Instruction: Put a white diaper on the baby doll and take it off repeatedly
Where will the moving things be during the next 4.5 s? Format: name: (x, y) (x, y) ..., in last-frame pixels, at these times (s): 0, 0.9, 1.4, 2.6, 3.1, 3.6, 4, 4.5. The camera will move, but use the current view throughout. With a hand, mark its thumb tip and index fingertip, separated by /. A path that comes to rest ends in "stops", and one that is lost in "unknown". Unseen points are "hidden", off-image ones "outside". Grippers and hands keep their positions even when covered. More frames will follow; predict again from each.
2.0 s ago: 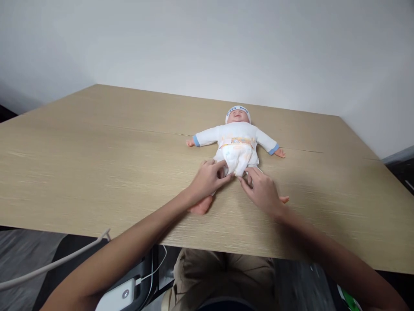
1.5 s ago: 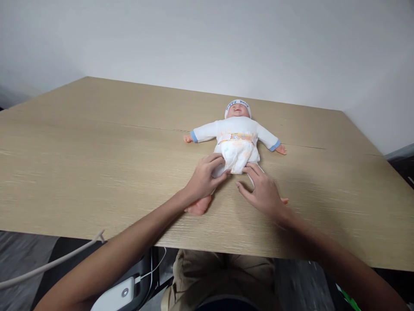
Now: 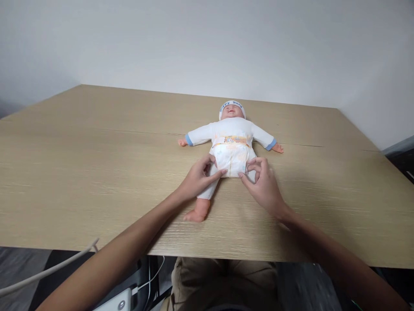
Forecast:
baby doll in white outfit: (232, 138) (232, 138) (232, 138) (232, 142) (236, 149) outside outside outside
white diaper: (232, 157) (231, 159) (232, 159) (234, 159) (243, 170) outside outside outside
left hand: (225, 171)/(215, 168) (224, 164)/(224, 166) (223, 163)/(223, 166) (207, 141)/(200, 137) (207, 152)/(201, 146) unknown
right hand: (241, 173)/(250, 166) (240, 171)/(240, 173) (241, 172)/(245, 176) (257, 144)/(258, 138) (257, 147)/(258, 143) outside/(282, 300) (272, 272)/(262, 253) (277, 292)/(270, 279)

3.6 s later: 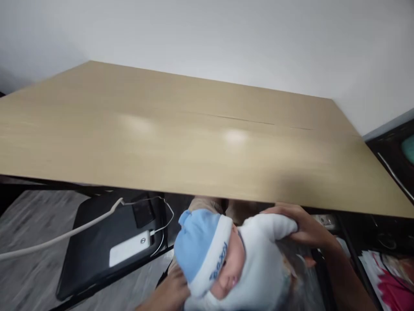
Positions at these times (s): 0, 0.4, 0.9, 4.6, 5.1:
baby doll in white outfit: (265, 272) (247, 257) (243, 253) (223, 258) (222, 256)
white diaper: (294, 275) (266, 271) (261, 264) (254, 222) hidden
right hand: (274, 230)/(260, 216) (257, 219)/(251, 208) (259, 229)/(255, 224) (258, 196)/(257, 192) unknown

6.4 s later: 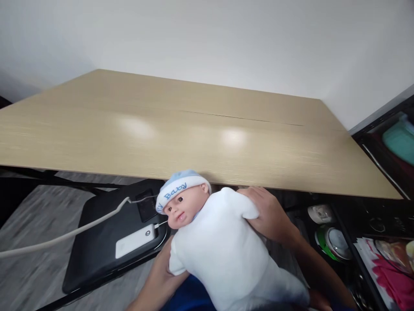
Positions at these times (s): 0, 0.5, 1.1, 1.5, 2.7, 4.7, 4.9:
baby doll in white outfit: (233, 259) (242, 179) (232, 149) (233, 123) (230, 104) (235, 106) (235, 106)
white diaper: hidden hidden (245, 195) (245, 195) hidden (239, 213) (234, 200)
left hand: (192, 254)/(191, 233) (213, 171)/(210, 160) (204, 149)/(198, 145) (211, 127)/(202, 122) (212, 111)/(203, 105) (236, 230)/(233, 215) (235, 206)/(230, 200)
right hand: (245, 208)/(235, 196) (267, 161)/(268, 160) (261, 153)/(264, 150) (255, 129)/(258, 127) (249, 115)/(253, 111) (247, 218)/(245, 206) (242, 198)/(241, 191)

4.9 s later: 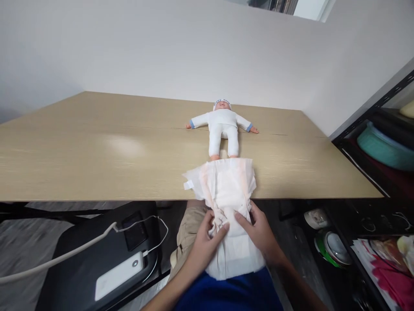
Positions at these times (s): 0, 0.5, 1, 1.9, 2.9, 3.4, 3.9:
baby doll in white outfit: (223, 124) (223, 124) (223, 124) (221, 123) (216, 108) (212, 109) (208, 111)
white diaper: (228, 216) (230, 222) (223, 202) (223, 193) (225, 188) (221, 168) (218, 151)
left hand: (229, 223)/(224, 216) (230, 224)/(222, 219) (211, 201)/(210, 204) (225, 161)/(235, 160) (231, 124)/(232, 117) (228, 120)/(231, 114) (226, 121)/(227, 112)
right hand: (236, 213)/(235, 206) (241, 204)/(238, 195) (217, 195)/(216, 178) (217, 197)/(215, 178) (213, 162)/(212, 152) unknown

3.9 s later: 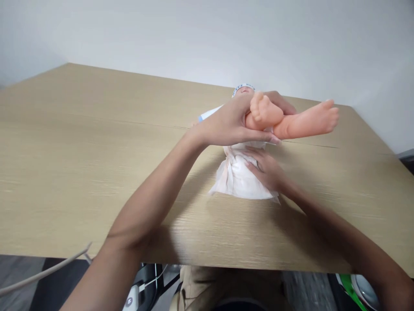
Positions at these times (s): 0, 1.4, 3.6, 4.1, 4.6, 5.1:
baby doll in white outfit: (245, 118) (254, 135) (247, 147) stops
white diaper: (243, 171) (248, 170) (246, 157) (247, 162) stops
left hand: (281, 146)/(279, 123) (216, 186)/(233, 181) (242, 126)/(222, 138) (270, 140)/(263, 137) (273, 161)/(267, 149) (267, 159)/(268, 140)
right hand: (246, 163)/(242, 156) (284, 179)/(270, 180) unknown

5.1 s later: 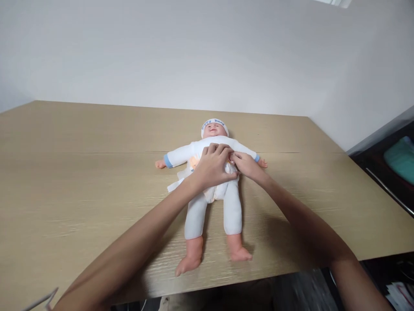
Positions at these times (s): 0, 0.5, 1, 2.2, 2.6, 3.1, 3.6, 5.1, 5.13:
left hand: (235, 172)/(234, 155) (238, 172)/(235, 156) (236, 174)/(233, 146) (184, 169)/(173, 181) (204, 159)/(196, 170) (202, 165)/(202, 162) (209, 188)/(206, 188) (209, 196)/(194, 194) (208, 197)/(194, 192)
right hand: (230, 156)/(234, 163) (236, 172)/(227, 160) (240, 175)/(228, 160) (195, 174)/(195, 184) (205, 154)/(210, 161) (203, 159)/(213, 163) (217, 167)/(215, 167) (227, 194)/(237, 187) (227, 194)/(236, 189)

